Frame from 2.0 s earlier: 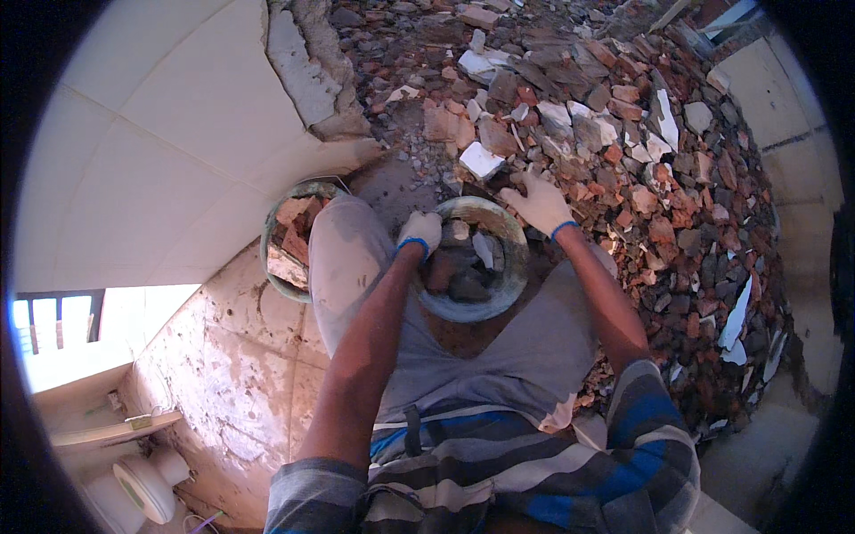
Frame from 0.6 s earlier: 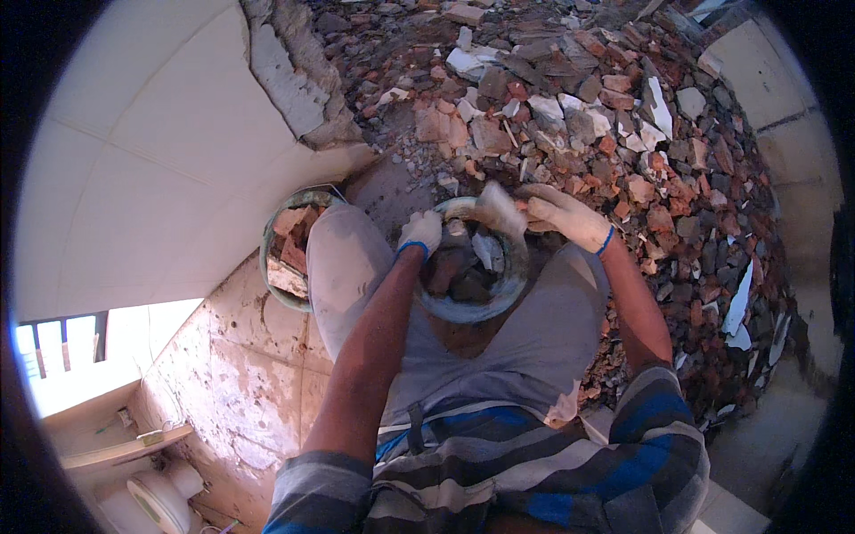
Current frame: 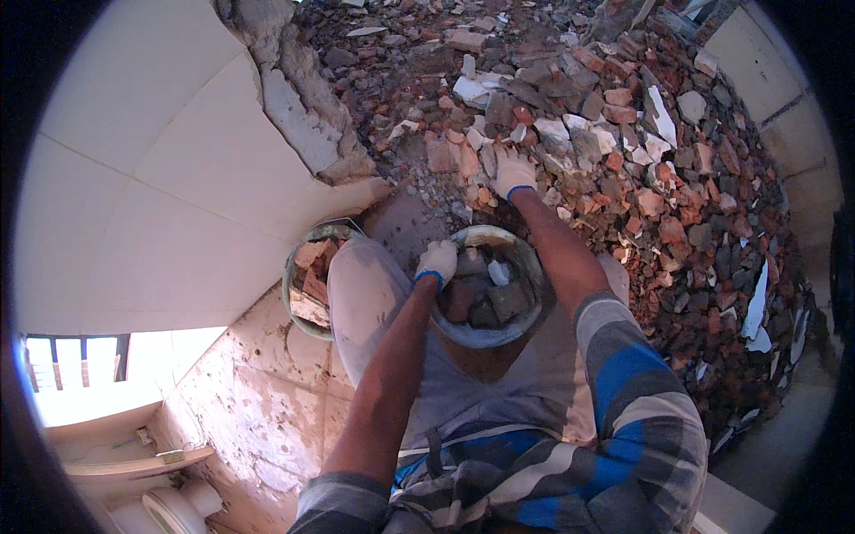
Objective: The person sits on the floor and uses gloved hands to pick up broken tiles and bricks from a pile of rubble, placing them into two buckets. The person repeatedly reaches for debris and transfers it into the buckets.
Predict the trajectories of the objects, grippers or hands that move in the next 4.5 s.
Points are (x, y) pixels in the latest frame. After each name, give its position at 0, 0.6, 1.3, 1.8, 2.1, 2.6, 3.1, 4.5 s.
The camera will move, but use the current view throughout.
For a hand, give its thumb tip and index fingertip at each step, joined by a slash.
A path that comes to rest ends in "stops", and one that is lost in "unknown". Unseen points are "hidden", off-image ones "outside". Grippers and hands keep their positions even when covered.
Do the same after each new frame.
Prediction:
brown mortar chunk: (490, 159) (510, 246) (488, 272) stops
square gray tiled concrete chunk: (585, 144) (585, 144) (583, 143) (521, 258) (472, 310) stops
right hand: (491, 179)/(499, 145) (528, 225)/(525, 221) (575, 148)/(591, 141) (539, 248)/(534, 239) (510, 253)/(514, 234) (553, 153)/(571, 139) (543, 146)/(561, 131) (552, 133)/(552, 128)

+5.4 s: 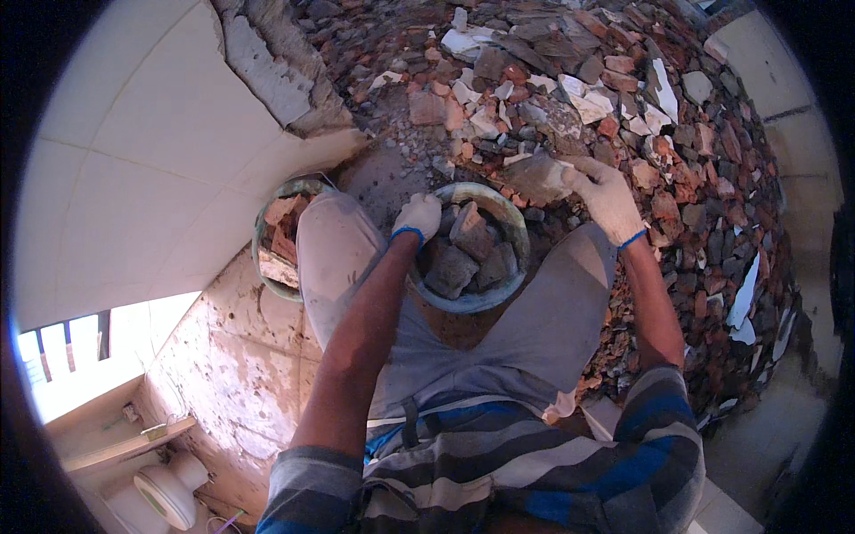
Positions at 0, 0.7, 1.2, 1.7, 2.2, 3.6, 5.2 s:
pointed white tiled chunk: (537, 178) (494, 230) stops
left hand: (430, 199)/(422, 203) (431, 202)/(426, 204) (432, 203)/(418, 202) (441, 211)/(411, 197) (443, 215)/(412, 199) (439, 215)/(408, 199) (422, 182)/(426, 195)
right hand: (568, 172)/(566, 166) (503, 242)/(507, 220) (499, 228)/(505, 218) (481, 133)/(480, 115) (480, 122)/(479, 118) (478, 161)/(484, 137) (538, 233)/(534, 213)

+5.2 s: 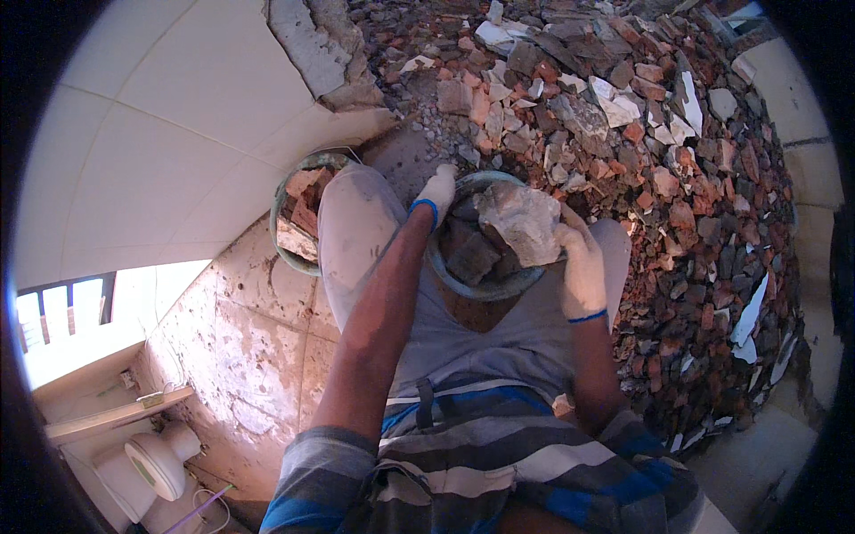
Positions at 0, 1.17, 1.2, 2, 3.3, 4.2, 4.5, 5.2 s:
large flat concrete slab: (520, 222) (461, 227) stops
pinkish brick piece: (453, 97) (453, 97) (453, 97) (453, 97) (494, 268) stops
left hand: (448, 167)/(449, 181) (463, 184)/(444, 180) (463, 185)/(442, 180) (473, 186)/(446, 178) (470, 184)/(442, 177) (466, 183)/(441, 171) (469, 184)/(440, 173) (467, 197)/(460, 189)
right hand: (563, 226)/(559, 208) (589, 162)/(602, 158) (590, 158)/(604, 155) (454, 103)/(481, 99) (517, 273)/(510, 236) (493, 292)/(499, 267) (496, 287)/(500, 258) (490, 247)/(495, 223)

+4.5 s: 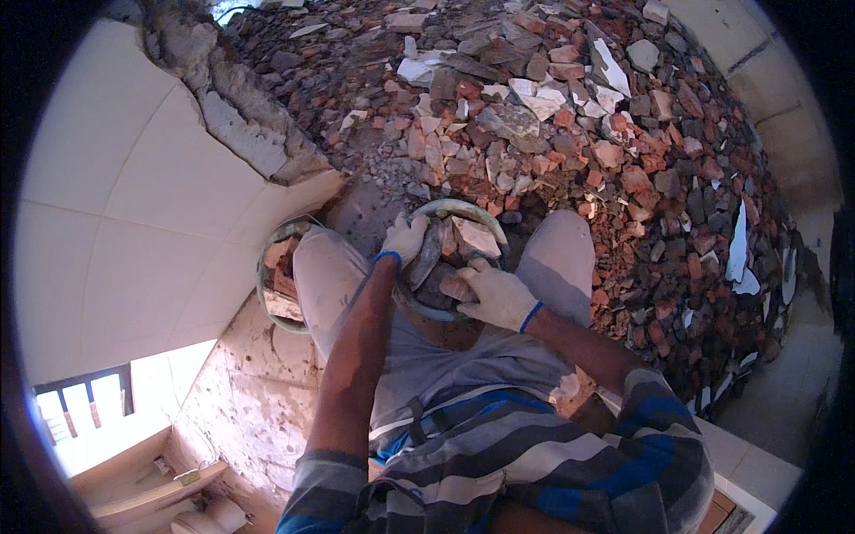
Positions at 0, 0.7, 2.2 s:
left hand: (424, 217)/(398, 213) (423, 229)/(417, 224) (294, 196)/(309, 207)
right hand: (468, 304)/(465, 276) (449, 270)/(449, 247) (468, 229)/(466, 225)

